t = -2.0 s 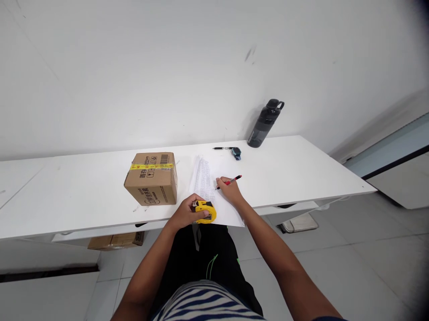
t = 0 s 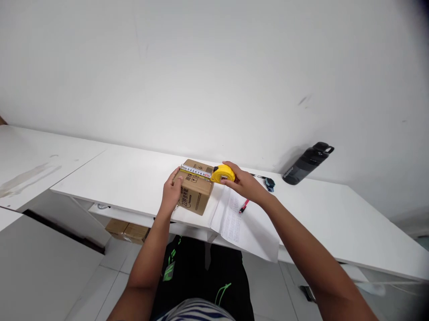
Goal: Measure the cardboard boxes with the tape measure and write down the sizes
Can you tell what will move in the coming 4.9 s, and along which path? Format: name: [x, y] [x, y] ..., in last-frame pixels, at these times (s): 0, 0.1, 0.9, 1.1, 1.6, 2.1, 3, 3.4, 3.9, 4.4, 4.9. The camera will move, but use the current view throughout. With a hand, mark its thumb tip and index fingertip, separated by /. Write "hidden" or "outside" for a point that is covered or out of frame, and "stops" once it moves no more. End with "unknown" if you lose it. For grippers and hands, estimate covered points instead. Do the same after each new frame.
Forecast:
small cardboard box with yellow tape: [194, 186] [195, 186] [193, 190] [195, 191] [196, 193] [197, 188] [195, 193] [177, 198] [179, 206] [179, 201] [180, 201]
yellow tape measure: [223, 174] [225, 174] [194, 157] [198, 160] [200, 165] [226, 185] [206, 161] [184, 173] [162, 177] [200, 191] [213, 194]
left hand: [180, 177]/[179, 168] [180, 176]/[179, 167] [179, 179]/[176, 171] [183, 168]/[179, 169] [185, 171]/[182, 175] [185, 171]/[183, 174] [179, 173]/[182, 173] [161, 176]/[169, 178] [161, 193]/[156, 186] [160, 195]/[158, 182] [160, 193]/[158, 181]
right hand: [222, 180]/[220, 164] [225, 181]/[223, 165] [190, 161]/[194, 152] [193, 162]/[198, 154] [198, 170]/[201, 160] [223, 191]/[225, 179] [203, 161]/[205, 153] [183, 181]/[185, 161] [161, 183]/[156, 169] [201, 197]/[194, 181] [214, 200]/[207, 184]

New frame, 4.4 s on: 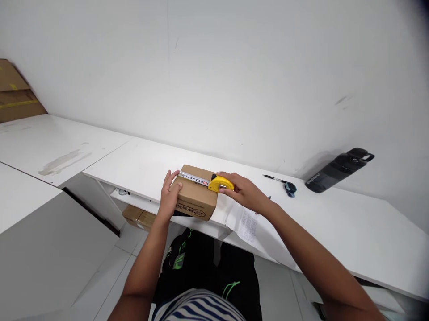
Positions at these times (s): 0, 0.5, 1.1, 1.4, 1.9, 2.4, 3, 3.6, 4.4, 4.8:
small cardboard box with yellow tape: [196, 193] [197, 192] [196, 181] stops
yellow tape measure: [221, 184] [234, 188] [178, 167] [206, 193] [252, 221] [247, 215] [247, 214] [244, 208] stops
red pen: [267, 201] [267, 201] [267, 201] [267, 201] [267, 201] [281, 210] [280, 204] stops
left hand: [179, 184]/[178, 172] [180, 182]/[179, 171] [180, 179]/[164, 169] [199, 210]/[173, 189] [258, 234]/[265, 217] [253, 224]/[256, 211] [254, 224]/[257, 210] [254, 219]/[253, 206] stops
right hand: [221, 189]/[215, 174] [234, 194]/[227, 178] [179, 173]/[175, 156] [205, 206]/[211, 177] [278, 199]/[273, 189] [269, 193]/[261, 199] [264, 196]/[267, 206] [265, 197]/[266, 206] [268, 197]/[268, 206] [268, 197]/[270, 207]

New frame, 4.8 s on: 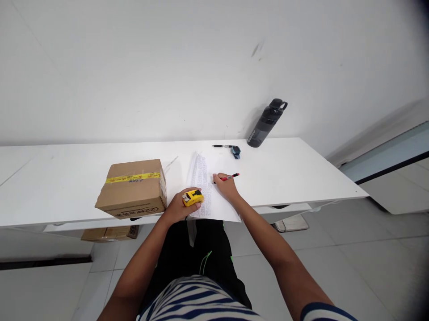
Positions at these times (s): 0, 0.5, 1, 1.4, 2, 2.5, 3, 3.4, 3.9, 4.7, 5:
small cardboard box with yellow tape: [133, 188] [133, 188] [133, 188] [133, 188] [143, 196] [142, 194] [142, 197] [153, 194] [152, 189] [137, 205] [143, 207]
yellow tape measure: [192, 197] [196, 204] [172, 251] [103, 186] [145, 183] [152, 177] [113, 168] [130, 168] [181, 188] [142, 167] [128, 173]
red pen: [227, 178] [226, 179] [185, 195] stops
left hand: [201, 204]/[201, 190] [203, 209]/[204, 193] [187, 298]/[172, 221] [118, 232]/[96, 216] [143, 216]/[124, 203] [139, 214]/[121, 202] [151, 223]/[139, 208] [132, 195]/[117, 184] [135, 194]/[119, 185] [97, 208]/[105, 198] [109, 208]/[113, 200]
right hand: [214, 175]/[218, 184] [214, 174]/[216, 182] [195, 259]/[173, 207] [96, 200]/[99, 178] [143, 191]/[134, 176] [148, 187]/[140, 159] [106, 176]/[105, 147] [127, 174]/[127, 150] [177, 195]/[180, 174] [134, 172]/[141, 140] [121, 181]/[124, 151]

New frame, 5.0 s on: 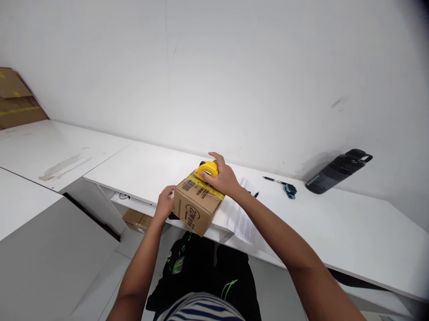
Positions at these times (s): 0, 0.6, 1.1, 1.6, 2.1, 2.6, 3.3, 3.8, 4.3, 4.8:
small cardboard box with yellow tape: [197, 202] [205, 203] [204, 198] [203, 192] [207, 201] [207, 197] [205, 195] [204, 194] [200, 174] [200, 174]
yellow tape measure: [207, 170] [194, 173] [214, 178] [239, 177] [189, 171] [216, 181] [235, 185] [240, 186] [275, 240] [241, 229]
left hand: [180, 192]/[179, 188] [203, 206]/[182, 187] [204, 206]/[183, 187] [205, 203]/[183, 186] [204, 206]/[183, 188] [205, 206]/[184, 189] [204, 204]/[183, 187] [203, 203]/[183, 187] [211, 190]/[191, 173] [251, 236]/[251, 224]
right hand: [202, 174]/[209, 154] [189, 179]/[190, 156] [211, 185]/[213, 169] [233, 184]/[241, 168] [186, 179]/[185, 164] [213, 188]/[215, 173] [232, 192]/[236, 178] [236, 193]/[242, 178] [287, 233]/[280, 227] [264, 211]/[255, 199]

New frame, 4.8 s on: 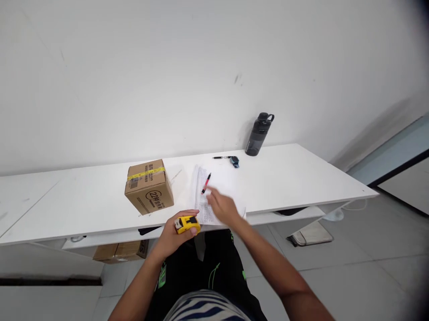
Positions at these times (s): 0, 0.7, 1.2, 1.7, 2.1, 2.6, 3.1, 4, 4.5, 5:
small cardboard box with yellow tape: [149, 185] [149, 185] [149, 185] [149, 185] [149, 185] [149, 185] [149, 185] [149, 185] [157, 203] [162, 206]
yellow tape measure: [187, 225] [196, 207] [197, 205] [198, 205] [197, 205] [197, 206] [197, 206] [181, 188] [131, 177] [128, 189]
red pen: [206, 183] [227, 183] [225, 182] [225, 182] [225, 183] [226, 182] [226, 182] hidden hidden [206, 193]
left hand: [196, 228]/[197, 215] [204, 210]/[204, 203] [205, 208]/[205, 201] [205, 208]/[205, 201] [205, 208]/[205, 201] [205, 208]/[204, 202] [204, 209]/[204, 202] [176, 202]/[156, 172] [123, 211]/[124, 204] [131, 205]/[131, 198]
right hand: [207, 196]/[200, 188] [216, 175]/[213, 184] [212, 183]/[221, 187] [212, 182]/[221, 188] [213, 183]/[222, 188] [213, 182]/[222, 188] [214, 182]/[221, 189] [175, 196]/[181, 184] [128, 183]/[131, 156] [125, 198]/[121, 184]

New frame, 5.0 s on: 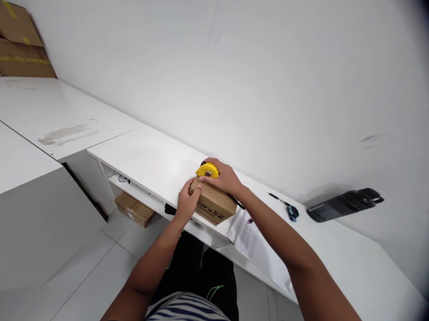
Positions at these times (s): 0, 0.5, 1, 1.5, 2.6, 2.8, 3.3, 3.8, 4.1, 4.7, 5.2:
small cardboard box with yellow tape: [214, 201] [215, 199] [214, 194] [213, 191] [214, 193] [216, 192] [217, 191] [217, 191] [217, 191] [215, 192] [211, 200]
yellow tape measure: [208, 170] [210, 173] [224, 180] [245, 189] [249, 190] [251, 190] [255, 192] [258, 194] [259, 193] [261, 180] [225, 169]
left hand: [199, 184]/[197, 177] [199, 184]/[196, 176] [199, 183]/[197, 175] [199, 181]/[197, 174] [219, 174]/[220, 175] [211, 172]/[213, 171] [207, 172]/[209, 169] [207, 172]/[209, 169] [208, 171]/[210, 169] [217, 172]/[215, 164] [204, 183]/[190, 172]
right hand: [202, 177]/[203, 162] [208, 181]/[204, 165] [221, 189]/[218, 171] [244, 199]/[240, 182] [249, 201]/[243, 182] [250, 200]/[244, 181] [254, 201]/[248, 184] [256, 204]/[251, 187] [256, 202]/[252, 185] [254, 186]/[261, 173] [221, 175]/[225, 164]

